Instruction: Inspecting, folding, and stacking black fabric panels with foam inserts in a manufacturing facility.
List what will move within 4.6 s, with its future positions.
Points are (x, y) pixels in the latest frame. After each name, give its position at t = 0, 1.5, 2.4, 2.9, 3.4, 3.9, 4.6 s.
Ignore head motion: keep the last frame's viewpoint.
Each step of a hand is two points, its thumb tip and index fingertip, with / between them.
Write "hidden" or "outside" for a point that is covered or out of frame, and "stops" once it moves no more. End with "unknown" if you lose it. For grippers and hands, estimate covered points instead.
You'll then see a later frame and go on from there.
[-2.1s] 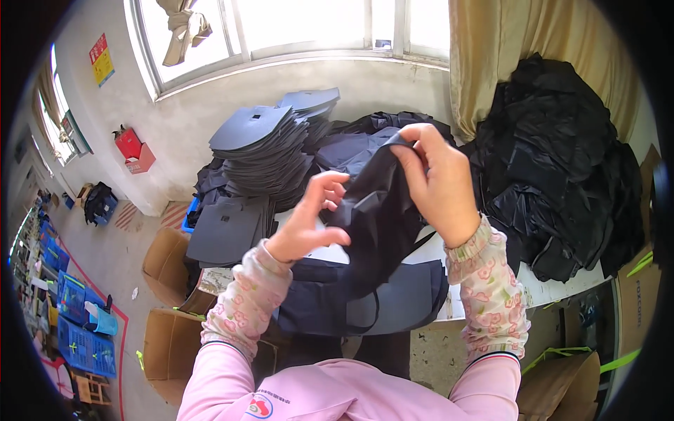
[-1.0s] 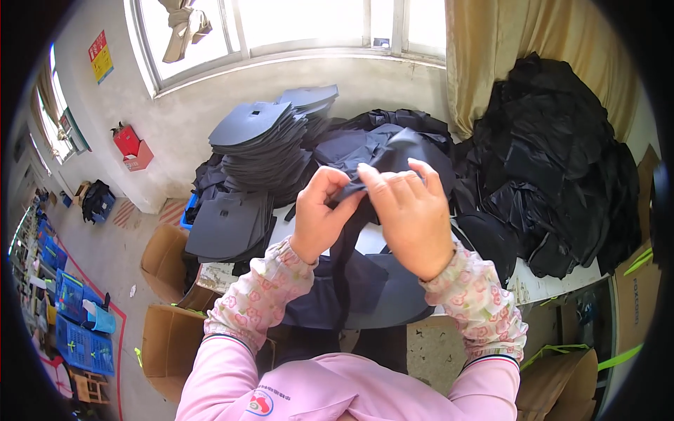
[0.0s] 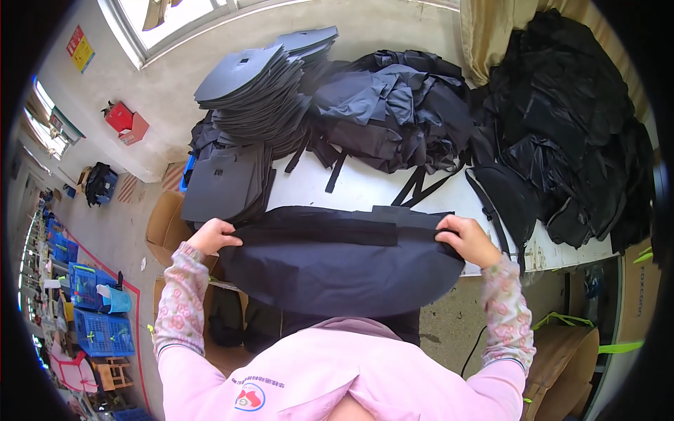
black fabric panel with strap: (342, 263) (317, 250) (335, 264) (379, 269) (313, 249) (322, 249) (322, 249)
gray foam insert: (219, 185) (215, 186) (321, 211) (341, 240) (391, 249) stops
left hand: (240, 244)/(228, 242) (234, 223)/(222, 195) (282, 266)/(298, 238) (328, 228)/(326, 221) (200, 209)/(197, 209) (366, 224)/(373, 205) (381, 232)/(402, 211)
right hand: (439, 242)/(437, 236) (345, 235)/(343, 234) (340, 207)/(341, 202) (351, 231)/(340, 232) (403, 223)/(394, 209) (403, 238)/(398, 209) (407, 232)/(402, 206)

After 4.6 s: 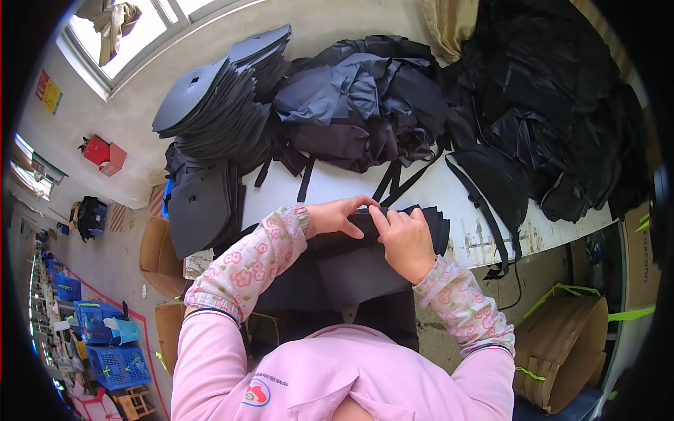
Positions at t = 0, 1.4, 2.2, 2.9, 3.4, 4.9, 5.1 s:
black fabric panel with strap: hidden (330, 151) (287, 139) (279, 226) (337, 284) (326, 259) (326, 259)
left hand: (359, 238)/(379, 212) (307, 149)/(306, 144) (235, 117)/(231, 108) (220, 189)/(217, 185) (290, 276)/(284, 234) (254, 240)/(249, 232) (243, 242)/(240, 233)
right hand: (386, 235)/(376, 209) (368, 178)/(367, 162) (291, 92)/(283, 75) (363, 285)/(376, 269) (375, 333)/(376, 316) (389, 245)/(381, 216) (370, 280)/(361, 243)

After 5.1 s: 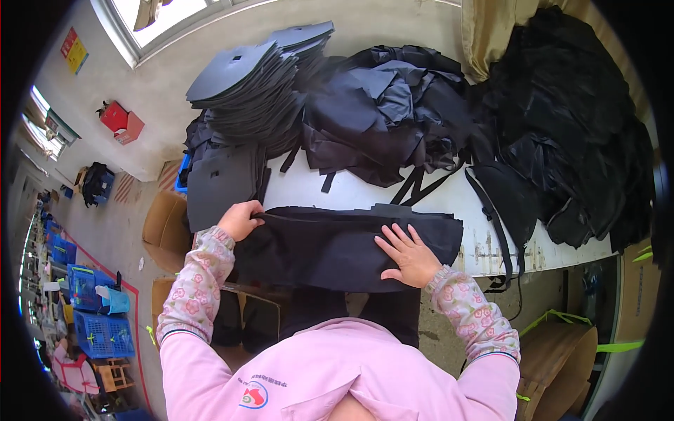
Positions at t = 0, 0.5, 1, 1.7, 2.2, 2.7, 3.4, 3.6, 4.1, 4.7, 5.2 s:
black fabric panel with strap: (342, 250) (336, 251) (317, 248) (322, 251) (275, 237) (324, 251) stops
gray foam insert: (221, 184) (221, 184) (221, 184) (257, 170) (341, 233) (337, 235) (392, 251) (389, 251) (390, 253) (401, 250) (390, 251)
left hand: (260, 224)/(258, 215) (229, 209)/(218, 229) (268, 211)/(261, 197) (231, 217)/(237, 192) (307, 288)/(325, 252) (331, 221)/(331, 215) (262, 208)/(257, 191) (364, 222)/(369, 202) (376, 241)/(400, 216) (376, 282)/(394, 244) (332, 190)/(327, 173)
right hand: (383, 276)/(379, 239) (388, 272)/(379, 233) (333, 223)/(331, 221) (335, 211)/(336, 212) (345, 220)/(343, 212) (353, 236)/(346, 231) (408, 229)/(397, 207) (402, 238)/(392, 204) (404, 236)/(394, 200) (398, 209)/(397, 194) (360, 161)/(360, 142)

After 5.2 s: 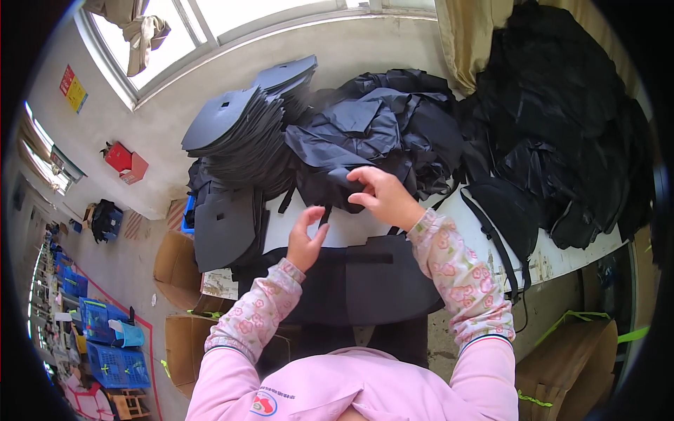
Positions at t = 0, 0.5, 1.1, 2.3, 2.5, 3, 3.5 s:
black fabric panel with strap: (337, 184) (370, 211) (402, 228) (340, 283) (344, 283) (337, 284) (318, 287)
left hand: (330, 228)/(324, 212) (346, 246)/(368, 219) (368, 179)/(375, 173) (250, 273)/(243, 267) (253, 275)/(247, 270) (250, 254)/(248, 252) (249, 251)/(233, 227)
right hand: (353, 199)/(351, 180) (387, 191)/(402, 205) (450, 319)/(426, 319) (421, 257)/(416, 251) (390, 297)/(382, 268) (375, 298)/(359, 258) (332, 264)/(332, 267)

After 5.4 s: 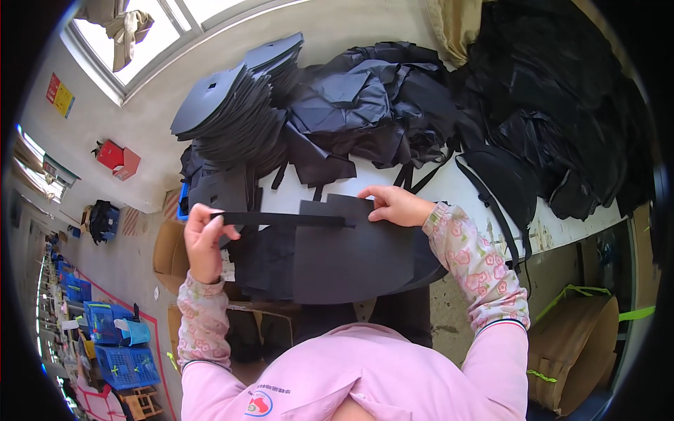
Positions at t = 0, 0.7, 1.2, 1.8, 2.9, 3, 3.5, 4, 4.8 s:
black fabric panel with strap: (269, 263) (301, 277) stops
black fabric panel with strap: (316, 158) (316, 158) (316, 158) (316, 158) (320, 178) (315, 183) (298, 172) (315, 163) (353, 199)
gray foam insert: (353, 250) (377, 254) (377, 257) (386, 257) (369, 267) stops
left hand: (218, 218)/(217, 216) (363, 235)/(373, 212) (367, 240)/(386, 213) (378, 272)/(383, 228) (296, 191)/(302, 186) (296, 190)/(294, 179) (265, 177)/(253, 154) (257, 188)/(247, 170) (336, 191)/(332, 180)
right hand: (372, 221)/(361, 202) (392, 237)/(375, 206) (391, 234)/(376, 205) (394, 235)/(388, 213) (333, 231)/(319, 217) (338, 247)/(325, 231) (339, 237)/(333, 213) (331, 204)/(331, 176) (342, 225)/(357, 177)

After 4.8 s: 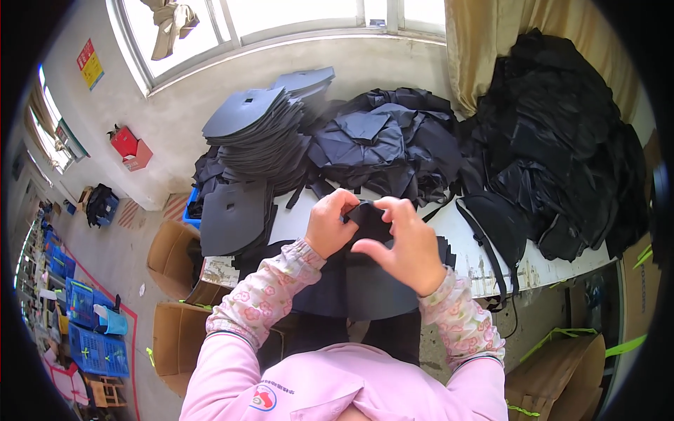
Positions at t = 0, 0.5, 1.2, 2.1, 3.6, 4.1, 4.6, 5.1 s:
black fabric panel with strap: (366, 226) (348, 216) (340, 313) (340, 279) (334, 279) (385, 295) (383, 292) (295, 272)
gray foam insert: (234, 218) (234, 218) (234, 218) (234, 218) (304, 233) (332, 258) (326, 257) (373, 279)
left hand: (356, 215)/(355, 205) (333, 204)/(331, 185) (241, 288)/(241, 281) (244, 258)/(242, 253) (272, 261)/(283, 242) (308, 288)/(311, 247) (324, 247)/(326, 243) (207, 236)/(204, 238)
right hand: (362, 243)/(382, 203) (385, 229)/(376, 211) (439, 317)/(433, 309) (383, 308)/(375, 272) (336, 234)/(337, 234) (340, 246)/(333, 242) (347, 261)/(333, 260) (391, 249)/(376, 235)

